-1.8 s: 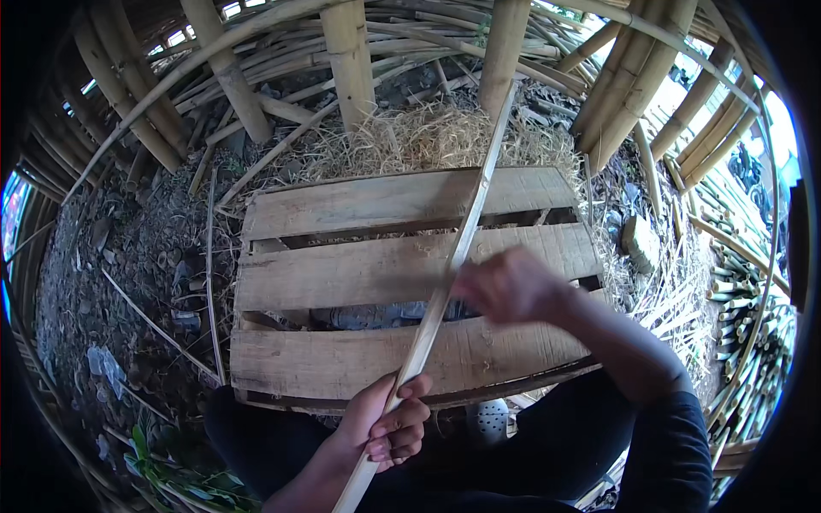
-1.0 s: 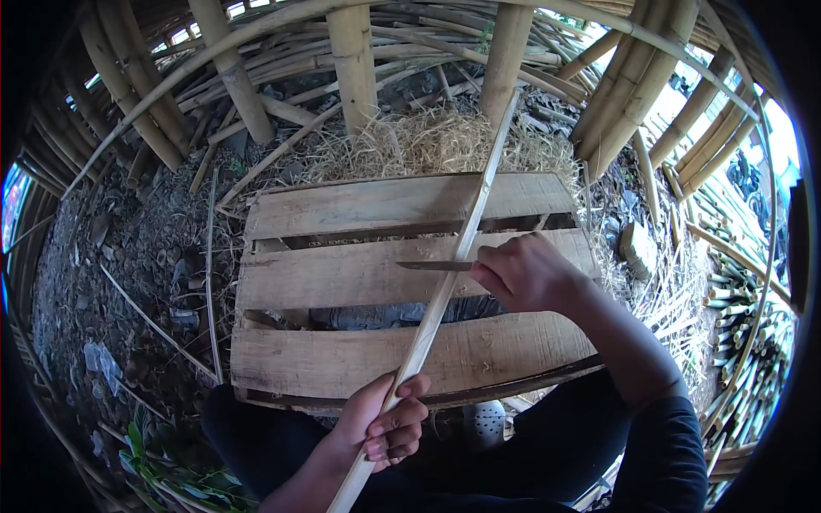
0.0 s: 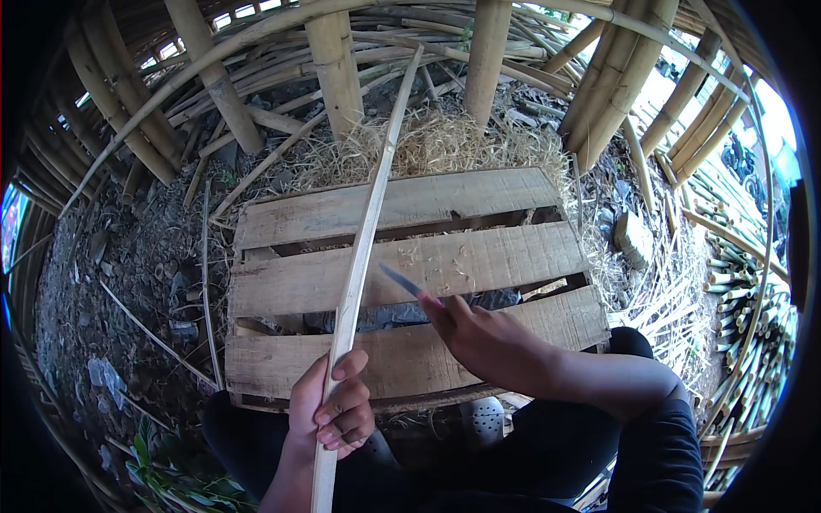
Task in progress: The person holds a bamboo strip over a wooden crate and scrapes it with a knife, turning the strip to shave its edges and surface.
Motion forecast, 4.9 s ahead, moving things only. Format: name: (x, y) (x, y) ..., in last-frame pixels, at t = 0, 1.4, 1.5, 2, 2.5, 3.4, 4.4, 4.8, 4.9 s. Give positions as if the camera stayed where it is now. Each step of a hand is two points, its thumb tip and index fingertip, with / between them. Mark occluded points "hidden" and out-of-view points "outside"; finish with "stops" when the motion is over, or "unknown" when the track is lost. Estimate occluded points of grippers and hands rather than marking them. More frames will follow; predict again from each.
long bamboo strip: (355, 276) (404, 277) (406, 278) (406, 277) (422, 264) (419, 279) (422, 257) (413, 255) (416, 255)
knife with pink handle: (421, 294) (493, 277) (531, 265) (575, 247) (441, 292) (400, 353) (466, 223) (421, 291) (423, 285)
left hand: (336, 351)/(339, 376) (367, 361)/(371, 387) (369, 360)/(373, 386) (367, 360)/(373, 384) (385, 358)/(398, 390) (389, 359)/(415, 384) (391, 369)/(421, 372) (373, 355)/(413, 363) (378, 354)/(417, 355)
right hand: (462, 332)/(436, 291) (525, 313)/(508, 273) (549, 310)/(547, 272) (570, 288)/(576, 250) (459, 295)/(457, 297) (405, 372)/(424, 388) (478, 225)/(469, 249) (433, 293)/(451, 324) (439, 280)/(459, 312)

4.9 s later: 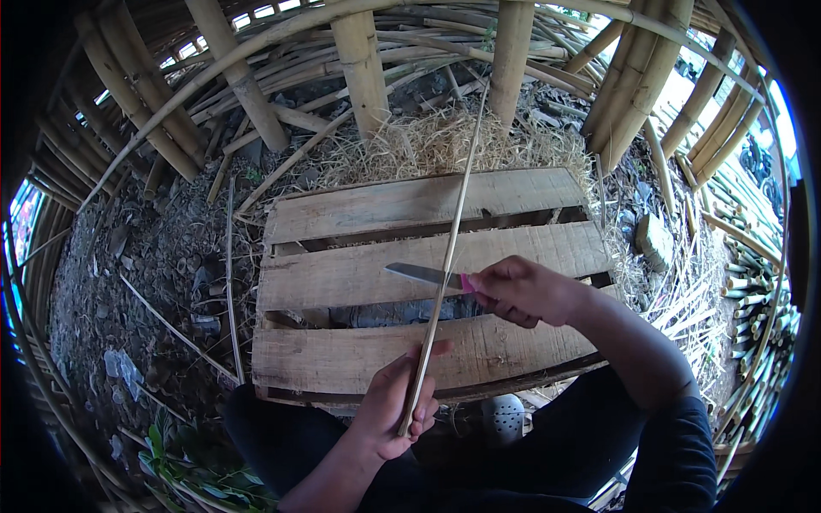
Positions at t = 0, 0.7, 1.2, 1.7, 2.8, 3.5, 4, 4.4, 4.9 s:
long bamboo strip: (449, 251) (455, 255) (450, 258) (445, 257) (447, 258) (447, 250) (444, 250) (458, 264) (460, 265)
knife with pink handle: (457, 281) (447, 296) (443, 303) (455, 274) (469, 271) (470, 276) (435, 339) (452, 373) (457, 327)
left hand: (410, 348)/(448, 350) (410, 352)/(446, 344) (405, 350)/(446, 343) (401, 352)/(442, 346) (402, 351)/(444, 348) (400, 349)/(441, 341) (409, 360)/(423, 382) (424, 373)/(439, 409) (429, 375)/(441, 412)
right hand: (472, 276)/(491, 308) (464, 293)/(482, 318) (455, 305)/(472, 336) (466, 278)/(480, 312) (472, 290)/(480, 306) (484, 270)/(489, 311) (462, 344)/(463, 338) (465, 366)/(481, 375) (470, 319)/(496, 339)

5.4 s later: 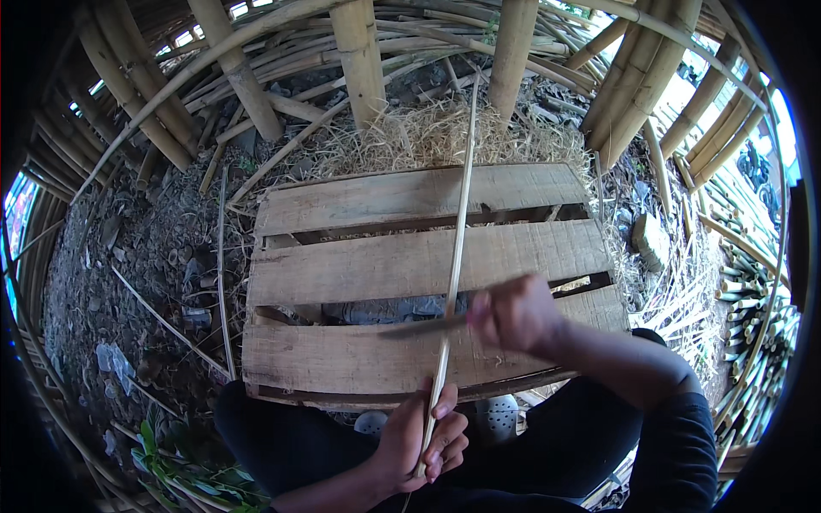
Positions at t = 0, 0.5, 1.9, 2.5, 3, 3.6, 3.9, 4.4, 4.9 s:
long bamboo strip: (457, 263) (463, 262) (465, 264) (467, 266) (458, 266) (448, 259) (450, 254) (447, 255) (473, 264)
knife with pink handle: (459, 322) (454, 333) (483, 249) (485, 238) (486, 223) (443, 317) (449, 288) (466, 316) (474, 296)
left hand: (424, 375)/(442, 415) (429, 374)/(452, 414) (426, 372)/(442, 416) (430, 378)/(447, 421) (424, 374)/(447, 415) (418, 377)/(419, 400) (419, 380)/(457, 353) (414, 381)/(456, 358) (434, 373)/(457, 371)
right hand: (475, 300)/(493, 318) (474, 309)/(495, 323) (488, 251)/(510, 272) (499, 220)/(520, 248) (494, 232)/(523, 252) (447, 343)/(471, 337) (458, 302)/(487, 309) (460, 344)/(478, 356) (456, 346)/(478, 351)

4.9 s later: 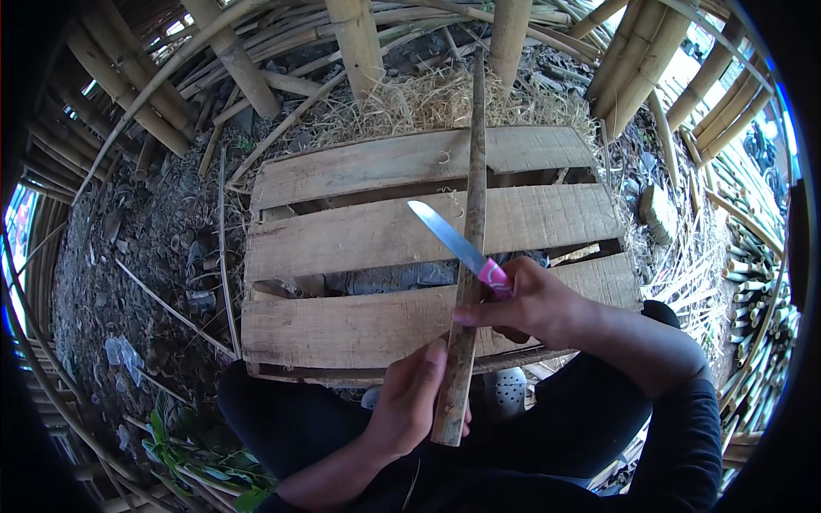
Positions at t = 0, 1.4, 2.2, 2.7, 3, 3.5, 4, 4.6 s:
long bamboo strip: (475, 228) (472, 232) (467, 223) (445, 217) (441, 214) (446, 206) stops
knife with pink handle: (476, 262) (474, 264) (467, 280) (465, 219) (459, 196) (456, 208) (440, 246) (447, 223)
left hand: (436, 346)/(461, 343) (386, 336)/(405, 309) (443, 355)/(467, 358) (409, 335)/(433, 360) (403, 330)/(420, 359) (418, 339)/(426, 363) (419, 341)/(421, 361) (419, 343)/(416, 364)
right hand: (459, 315)/(482, 321) (465, 317)/(480, 323) (452, 324)/(473, 317) (478, 227)/(491, 245) (466, 196)/(489, 235) (462, 214)/(487, 254) (452, 237)/(483, 276) (450, 241)/(478, 280)

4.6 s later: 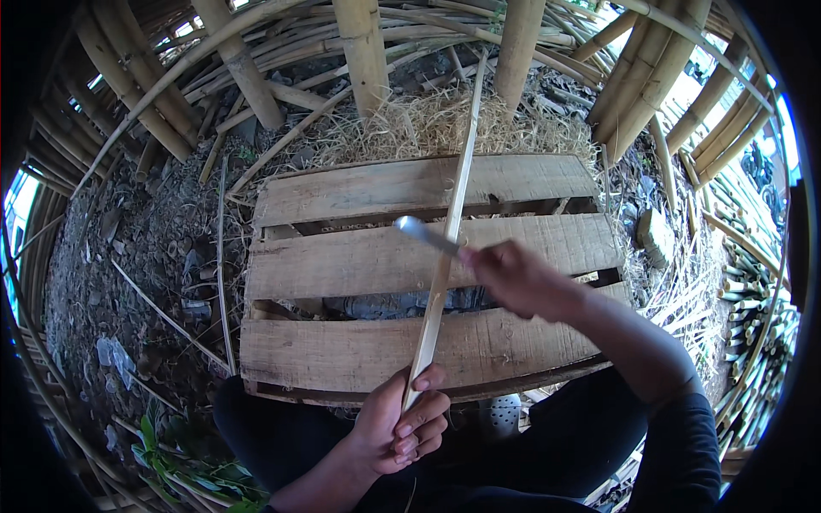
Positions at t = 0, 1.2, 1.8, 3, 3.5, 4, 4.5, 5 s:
long bamboo strip: (452, 231) (453, 238) (453, 235) (457, 246) stops
knife with pink handle: (457, 250) (441, 287) (431, 311) (443, 296) (441, 309) (444, 313) (447, 315) (454, 314)
left hand: (423, 368)/(421, 390) (426, 368)/(430, 389) (422, 368)/(426, 391) (414, 353)/(440, 391) (408, 352)/(429, 394) (408, 352)/(429, 392) (407, 354)/(445, 339) (416, 353)/(444, 326)
right hand: (459, 269)/(483, 307) (455, 283)/(465, 306) (448, 301)/(460, 325) (461, 293)/(478, 320) (459, 294)/(475, 321) (456, 300)/(471, 323) (467, 299)/(475, 329) (476, 312)/(483, 332)

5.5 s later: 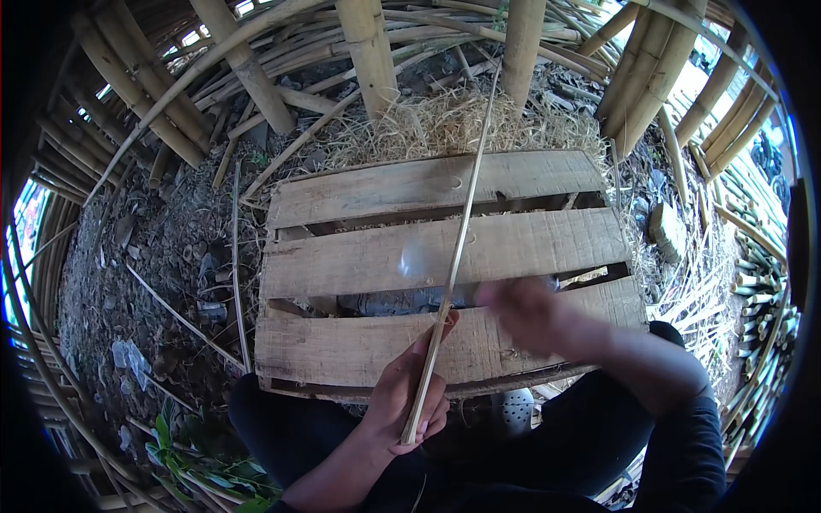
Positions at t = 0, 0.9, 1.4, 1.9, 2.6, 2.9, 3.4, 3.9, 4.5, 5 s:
long bamboo strip: (460, 241) (458, 248) (456, 249) (457, 245) (464, 242) (463, 243) (470, 248) (484, 243) stops
knife with pink handle: (471, 290) (468, 296) (456, 314) (448, 322) (603, 230) (620, 241) (615, 253) (449, 358) (436, 393) hidden
left hand: (418, 350)/(448, 325) (418, 353)/(447, 323) (413, 353)/(444, 325) (413, 352)/(446, 326) (417, 346)/(462, 333) (415, 345)/(462, 334) (435, 360)/(454, 340) (456, 389)/(448, 360) (443, 384)/(446, 362) (462, 398)/(472, 381)
right hand: (479, 312)/(488, 341) (494, 280)/(505, 318) (478, 310)/(496, 334) (478, 298)/(484, 326) (600, 242)/(621, 291) (613, 249)/(634, 304) (605, 259)/(629, 315) (465, 364)/(473, 327) (456, 414)/(445, 371) (459, 419)/(446, 386)

